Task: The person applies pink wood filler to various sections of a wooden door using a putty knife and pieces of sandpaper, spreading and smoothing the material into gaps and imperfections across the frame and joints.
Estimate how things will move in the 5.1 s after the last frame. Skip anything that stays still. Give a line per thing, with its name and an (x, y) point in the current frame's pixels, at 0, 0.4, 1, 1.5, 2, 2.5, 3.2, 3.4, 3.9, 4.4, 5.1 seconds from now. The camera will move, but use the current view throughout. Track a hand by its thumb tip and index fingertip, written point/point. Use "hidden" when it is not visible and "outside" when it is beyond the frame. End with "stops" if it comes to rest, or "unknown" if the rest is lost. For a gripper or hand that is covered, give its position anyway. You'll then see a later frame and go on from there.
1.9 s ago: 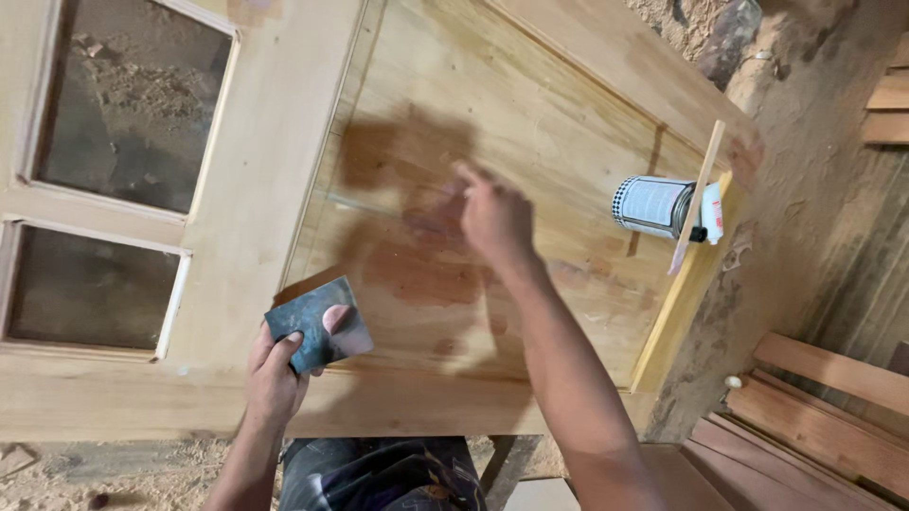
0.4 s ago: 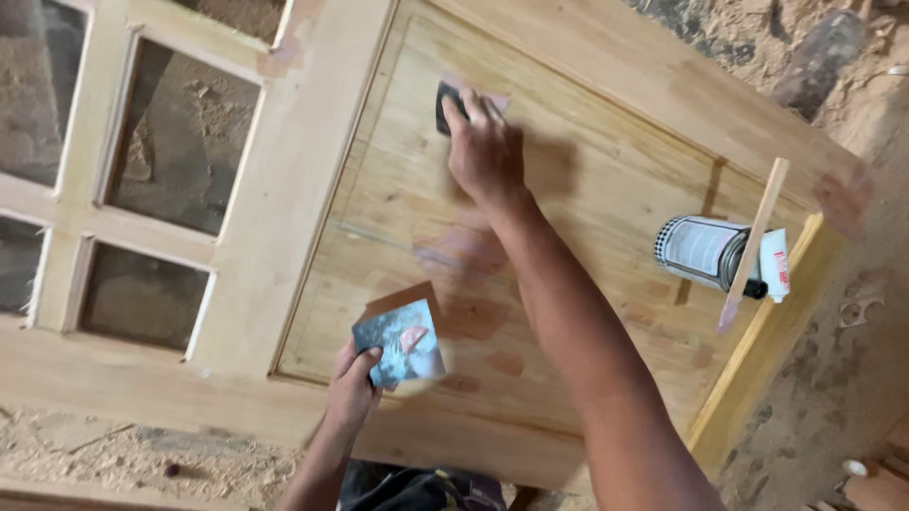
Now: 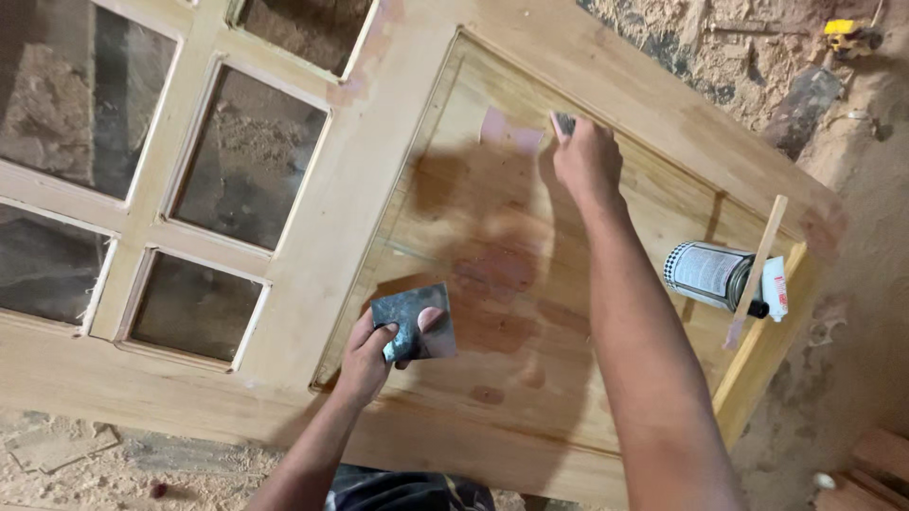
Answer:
square metal plate with pink filler: (413, 324) (383, 297) (424, 276) (394, 310) (378, 315) (406, 310) (433, 305) (432, 304) (433, 309) (446, 294) (501, 326)
flat metal putty scraper: (564, 128) (463, 170) (488, 327) (451, 348) (447, 207) (419, 186) (423, 180) (426, 181) (436, 191) (484, 238) (548, 378)
left hand: (394, 331)/(401, 312) (362, 307)/(374, 291) (402, 281)/(410, 268) (376, 314)/(382, 302) (361, 323)/(367, 310) (388, 316)/(395, 296) (413, 310)/(421, 289) (412, 309)/(420, 288) (414, 314)/(422, 293) (427, 303)/(429, 284) (479, 333)/(484, 312)
right hand: (562, 135)/(567, 129) (467, 170)/(470, 155) (483, 323)/(472, 295) (481, 352)/(437, 340) (455, 211)/(438, 196) (444, 194)/(408, 190) (435, 192)/(411, 187) (437, 192)/(414, 190) (449, 179)/(426, 189) (491, 244)/(468, 219) (552, 383)/(545, 356)

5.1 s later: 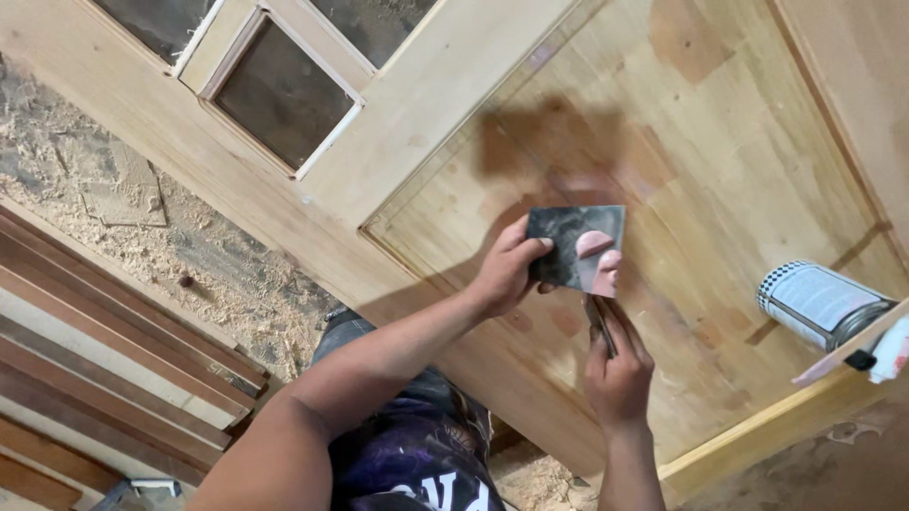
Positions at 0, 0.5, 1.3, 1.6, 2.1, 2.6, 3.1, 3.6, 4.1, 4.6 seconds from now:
square metal plate with pink filler: (575, 248) (495, 318) (571, 375) (579, 369) (638, 372) (558, 381) (534, 454) (523, 440) (510, 396) (404, 340)
flat metal putty scraper: (601, 321) (544, 379) (567, 435) (605, 447) (653, 439) (590, 497) outside outside (552, 478) (488, 384)
left hand: (549, 245)/(564, 227) (476, 313)/(487, 290) (563, 364)/(570, 365) (570, 357)/(578, 357) (618, 363)/(640, 354) (541, 374)/(562, 365) (524, 446)/(543, 442) (506, 429)/(535, 420) (489, 392)/(510, 376) (374, 340)/(393, 315)
right hand: (603, 327)/(609, 297) (543, 382)/(544, 363) (569, 440)/(569, 431) (603, 453)/(607, 443) (643, 440)/(654, 420) (578, 505)/(601, 490) outside outside (535, 489)/(546, 466) (495, 388)/(495, 366)

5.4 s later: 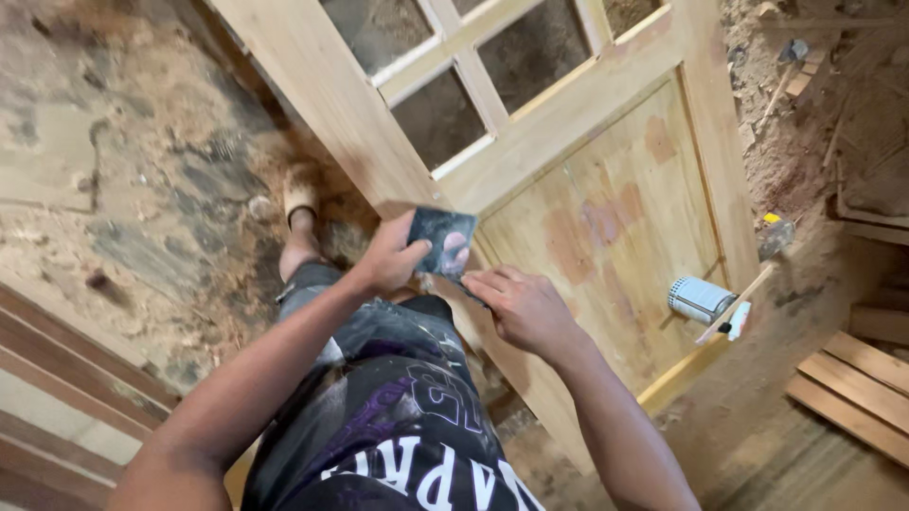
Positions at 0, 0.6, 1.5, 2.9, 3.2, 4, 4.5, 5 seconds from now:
square metal plate with pink filler: (440, 243) (390, 221) (394, 227) (402, 226) (400, 220) (408, 223) (420, 220) (435, 220)
flat metal putty scraper: (474, 288) (495, 247) (459, 185) (478, 176) (490, 173) (500, 168) (514, 149) (532, 140)
left hand: (426, 241)/(441, 218) (381, 233)/(380, 212) (384, 239)/(381, 222) (392, 235)/(388, 213) (391, 230)/(366, 192) (399, 235)/(395, 211) (411, 230)/(409, 208) (425, 230)/(424, 208)
right hand: (501, 307)/(467, 283) (503, 253)/(480, 239) (469, 199)/(448, 183) (481, 192)/(465, 175) (500, 186)/(479, 171) (509, 182)/(490, 168) (511, 170)/(502, 149) (549, 159)/(535, 125)

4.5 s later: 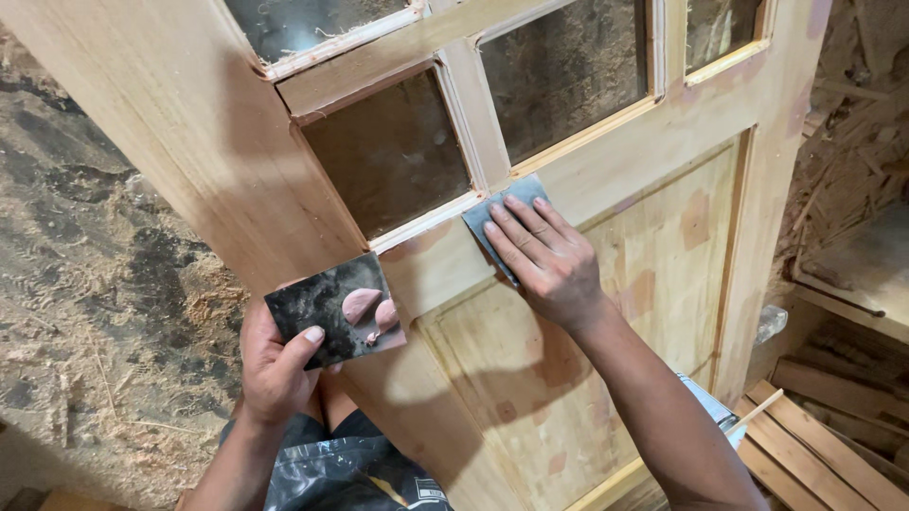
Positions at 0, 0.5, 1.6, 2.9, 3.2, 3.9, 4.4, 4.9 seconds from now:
square metal plate with pink filler: (335, 312) (362, 310) (371, 317) (375, 313) (373, 313) (376, 310) (379, 316) (360, 302)
flat metal putty scraper: (508, 224) (539, 214) (524, 211) (519, 214) (509, 227) (515, 211) (515, 206) (499, 216)
left hand: (315, 332)/(320, 288) (342, 329)/(347, 287) (354, 330)/(359, 292) (354, 326)/(368, 287) (354, 323)/(367, 287) (354, 321)/(369, 282) (356, 325)/(372, 289) (334, 312)/(349, 267)
right hand: (497, 256)/(490, 222) (558, 249)/(549, 193) (520, 235)/(503, 212) (541, 242)/(522, 191) (503, 249)/(495, 202) (523, 233)/(510, 184) (525, 233)/(516, 183) (523, 250)/(514, 199)

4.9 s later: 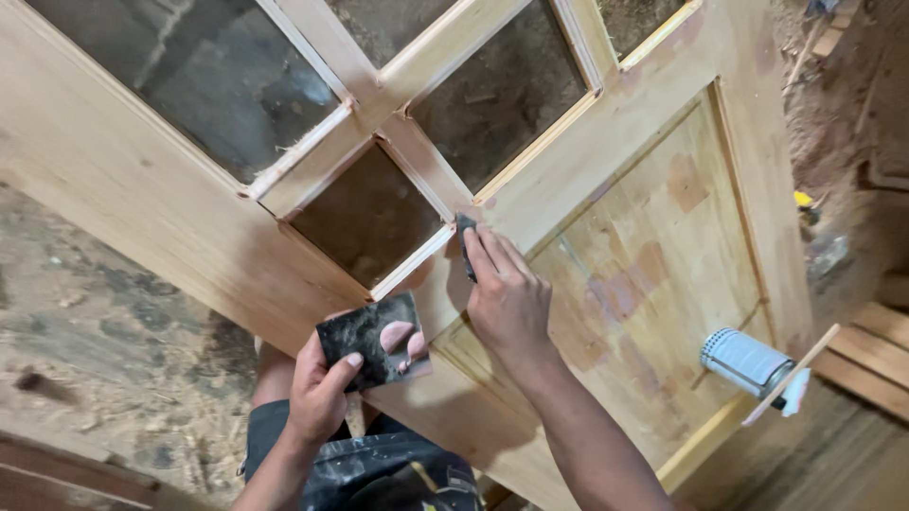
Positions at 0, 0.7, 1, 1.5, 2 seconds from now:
square metal plate with pink filler: (374, 342) (307, 215) (292, 230) (288, 148) (281, 173)
flat metal putty scraper: (467, 244) (389, 317) (361, 314) (419, 253) (466, 200)
left hand: (354, 356)/(358, 315) (277, 219)/(293, 193) (267, 231)/(289, 207) (257, 158)/(274, 112) (253, 173)/(281, 147)
right hand: (496, 267)/(476, 227) (387, 328)/(401, 280) (391, 366)/(361, 294) (453, 296)/(421, 247) (489, 237)/(474, 190)

